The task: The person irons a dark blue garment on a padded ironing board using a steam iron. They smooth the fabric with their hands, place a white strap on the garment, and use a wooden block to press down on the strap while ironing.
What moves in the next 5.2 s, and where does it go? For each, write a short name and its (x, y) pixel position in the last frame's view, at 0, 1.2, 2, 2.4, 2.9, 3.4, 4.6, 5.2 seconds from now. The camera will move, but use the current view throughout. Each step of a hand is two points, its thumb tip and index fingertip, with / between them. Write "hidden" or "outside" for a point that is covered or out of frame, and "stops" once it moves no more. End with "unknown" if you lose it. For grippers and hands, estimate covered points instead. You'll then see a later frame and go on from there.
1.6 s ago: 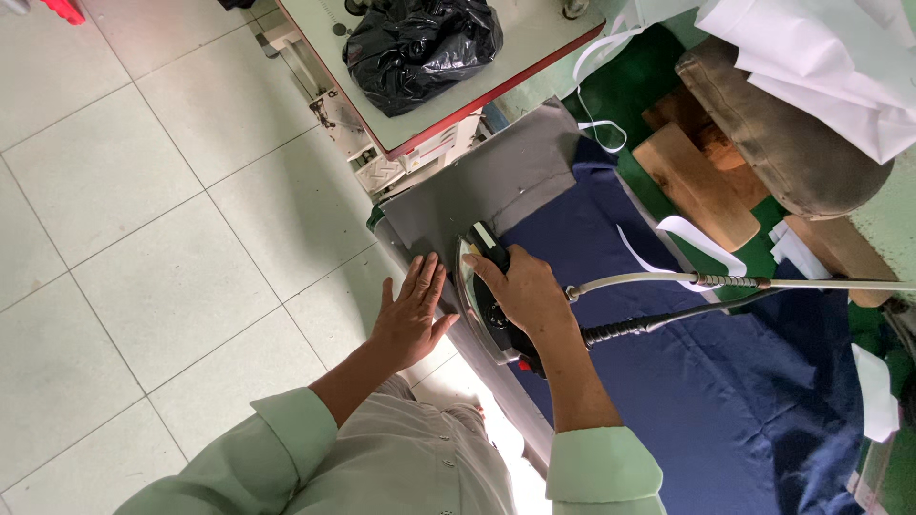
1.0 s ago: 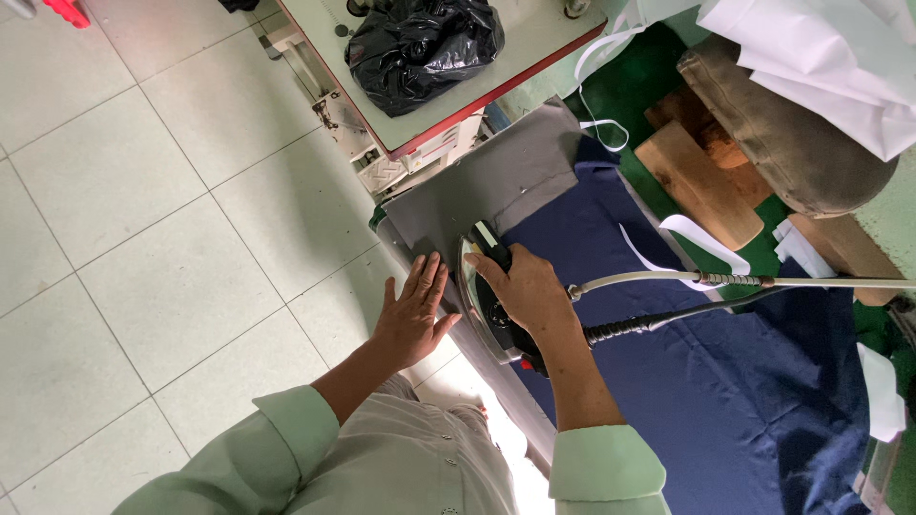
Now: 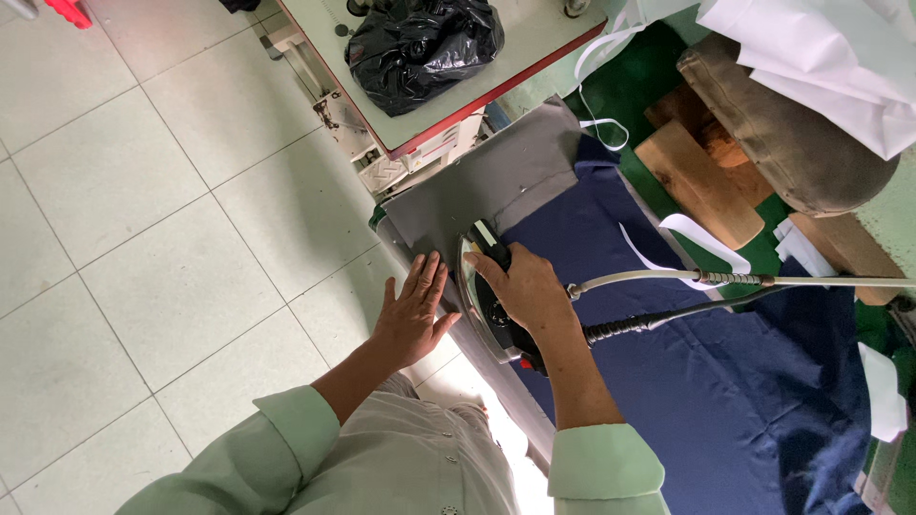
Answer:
steam iron: (495, 296) (494, 296) (494, 296) (494, 296) (495, 297) (509, 316) (565, 412) (606, 432)
left hand: (458, 317)/(444, 269) (457, 316)/(444, 269) (457, 316)/(444, 269) (458, 317)/(444, 269) (458, 316)/(445, 270) (452, 315)/(446, 273) (514, 332)/(532, 310) (530, 402)/(552, 368)
right hand: (470, 255)/(500, 272) (473, 253)/(501, 267) (472, 254)/(501, 266) (475, 254)/(501, 268) (472, 255)/(502, 269) (498, 271)/(524, 289) (558, 384)/(581, 403) (599, 392)/(618, 412)

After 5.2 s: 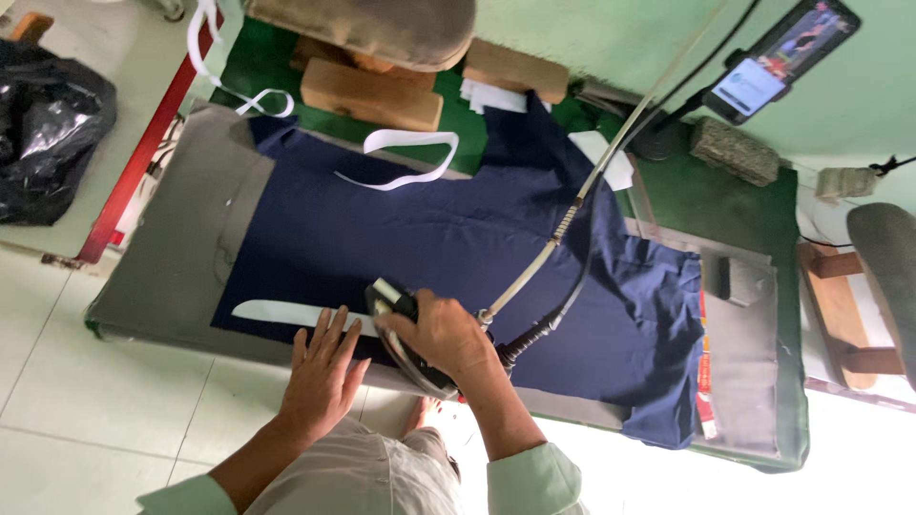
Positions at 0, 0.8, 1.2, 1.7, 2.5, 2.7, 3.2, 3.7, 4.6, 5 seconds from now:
steam iron: (415, 339) (495, 363) (464, 339) (490, 320) (520, 334) (515, 341) (487, 337) (422, 348) (465, 362) (466, 361)
left hand: (367, 363)/(360, 323) (420, 385)/(414, 344) (482, 354)/(484, 317) (526, 322)/(521, 310) (543, 337)/(536, 324) (548, 343)/(541, 323) (399, 379)/(387, 363) (429, 409)/(426, 396) (583, 416)/(553, 385) (585, 418)/(556, 385)
right hand: (378, 315)/(421, 315) (470, 370)/(488, 344) (466, 307)/(462, 314) (744, 232)/(713, 252) (788, 79)/(795, 87) (823, 114)/(824, 114) (476, 347)/(485, 312) (393, 357)/(419, 329) (431, 377)/(437, 345) (432, 370)/(437, 337)

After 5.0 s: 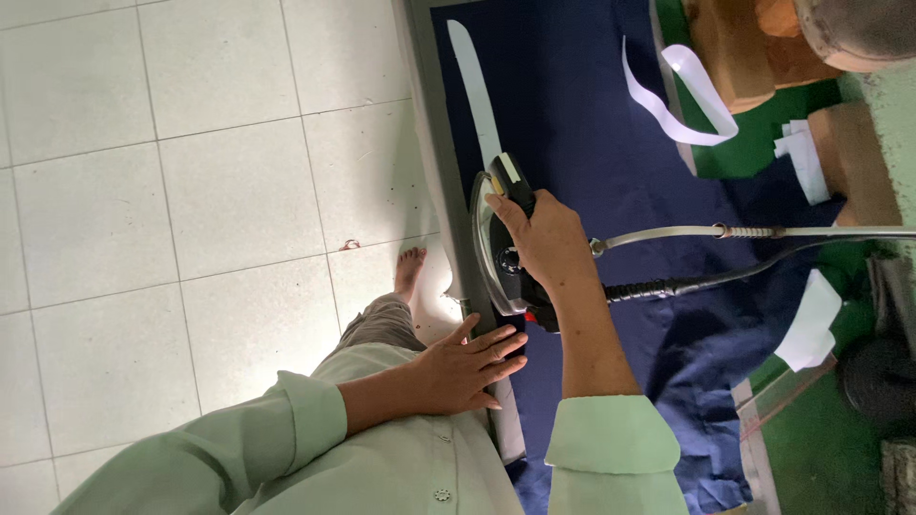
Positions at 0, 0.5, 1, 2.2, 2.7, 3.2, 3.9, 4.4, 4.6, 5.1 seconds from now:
steam iron: (511, 246) (514, 247) (529, 256) (529, 256) (529, 256) (529, 256) (529, 256) (554, 269) (527, 264) (510, 183)
wooden pressing block: (730, 51) (730, 51) (730, 51) (730, 51) (730, 51) (762, 137) outside (443, 68) (460, 34) outside
white cloth piece: (810, 323) (810, 323) (810, 323) (750, 334) (800, 331) stops
left hand: (505, 407)/(525, 361) (497, 392)/(512, 366) (458, 336)/(467, 326) (400, 304)/(406, 294) unknown
right hand: (493, 201)/(521, 206) (492, 198)/(526, 212) (638, 380)/(654, 367) (816, 282)/(827, 281) (765, 119)/(809, 106) (791, 183)/(806, 176) outside/(642, 509) (531, 241)/(583, 244) (519, 239)/(547, 259) (483, 129)/(510, 173)

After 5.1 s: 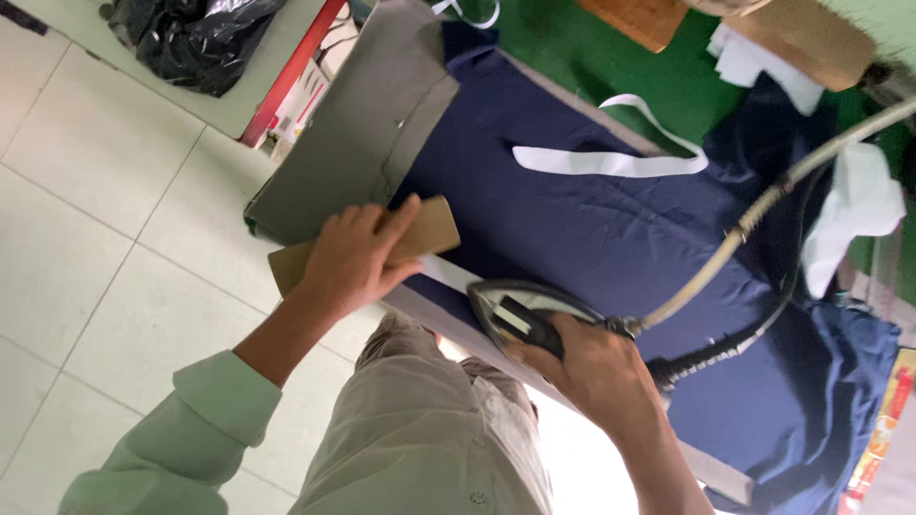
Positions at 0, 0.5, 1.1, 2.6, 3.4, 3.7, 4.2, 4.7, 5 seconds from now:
steam iron: (551, 332) (462, 287) (469, 287) (623, 368) (677, 407) (692, 417) (731, 441) (694, 432) (656, 401)
wooden pressing block: (365, 250) (341, 211) (341, 210) (489, 299) (545, 330) (562, 339) (602, 368) (509, 319) (458, 266)
left hand: (421, 269)/(415, 200) (402, 210)/(371, 153) (408, 218)/(374, 149) (510, 350)/(563, 309) (561, 380)/(617, 339) (577, 392)/(634, 352) (613, 419)/(673, 384) (535, 369)/(581, 322) (496, 312)/(531, 254)
right hand: (515, 350)/(558, 346) (412, 297)/(457, 281) (415, 287)/(464, 285) (627, 352)/(652, 366) (687, 398)/(712, 419) (709, 409)/(728, 431) (756, 423)/(771, 455) (685, 447)/(717, 440) (639, 419)/(676, 405)

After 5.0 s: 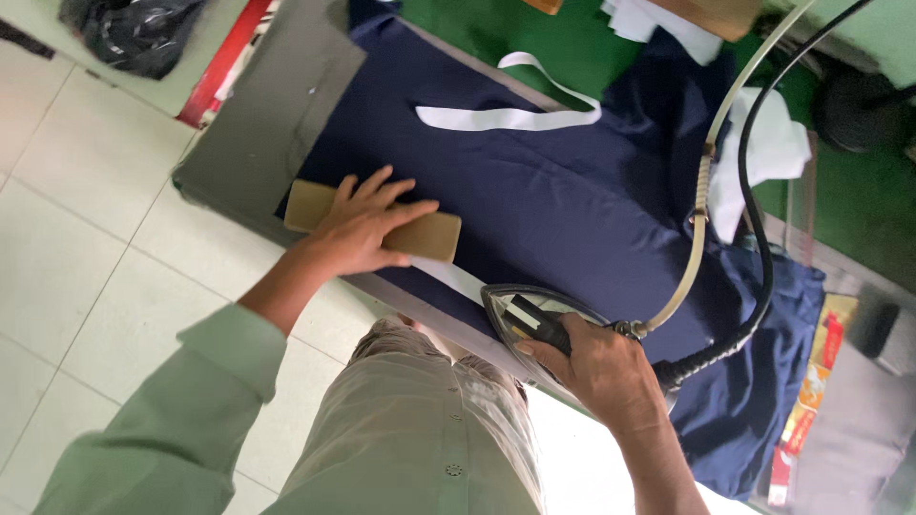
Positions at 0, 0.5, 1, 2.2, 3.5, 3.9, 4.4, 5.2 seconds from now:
steam iron: (558, 340) (531, 309) (534, 336) (476, 286) (331, 223) (322, 215) (334, 208) (340, 222)
wooden pressing block: (372, 222) (360, 179) (360, 179) (359, 181) (380, 136) stops
left hand: (407, 263)/(435, 204) (434, 255)/(452, 245) (442, 258)/(447, 263) (369, 199)/(370, 162) (308, 245)/(281, 212) (308, 250)/(278, 214) (313, 248)/(283, 213) (308, 254)/(281, 220)
right hand: (527, 349)/(571, 339) (500, 307)/(541, 303) (501, 352)/(539, 342) (441, 290)/(481, 280) (282, 216)/(340, 207) (266, 214)/(320, 207) (266, 211)/(330, 207) (290, 229)/(339, 214)

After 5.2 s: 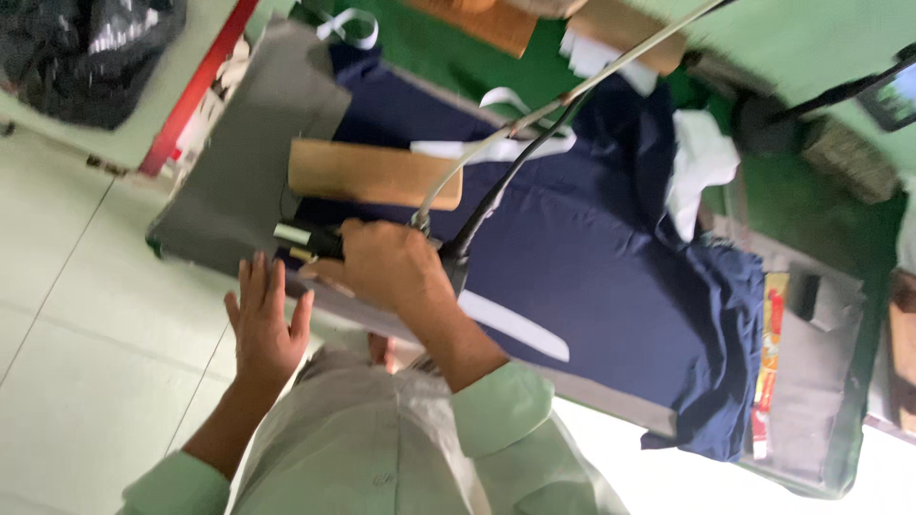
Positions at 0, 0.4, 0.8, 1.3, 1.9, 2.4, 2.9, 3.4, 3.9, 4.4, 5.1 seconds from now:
steam iron: (365, 260) (414, 285) (501, 308) (561, 344) (574, 332) (562, 332) (524, 334) (538, 326) (598, 343) (635, 336) (445, 216)
wooden pressing block: (375, 175) (375, 175) (375, 175) (375, 175) (375, 175) (375, 175) (381, 170) (382, 268) (484, 310) (517, 313) (270, 157)
left hand: (311, 296)/(279, 265) (379, 339)/(383, 324) (431, 357)/(433, 346) (439, 304)/(453, 292) (453, 288)/(463, 287) (453, 250)/(463, 240) (407, 206)/(421, 147) (400, 303)/(427, 262) (488, 347)/(527, 321) (522, 346)/(559, 318) (315, 175)/(292, 118)
right hand: (317, 273)/(360, 253) (371, 300)/(404, 274) (454, 325)/(486, 302) (521, 342)/(553, 319) (541, 310)/(574, 309) (532, 315)/(564, 316) (487, 346)/(518, 333) (511, 313)/(544, 316) (586, 325)/(618, 335) (630, 308)/(654, 330) (407, 211)/(447, 198)

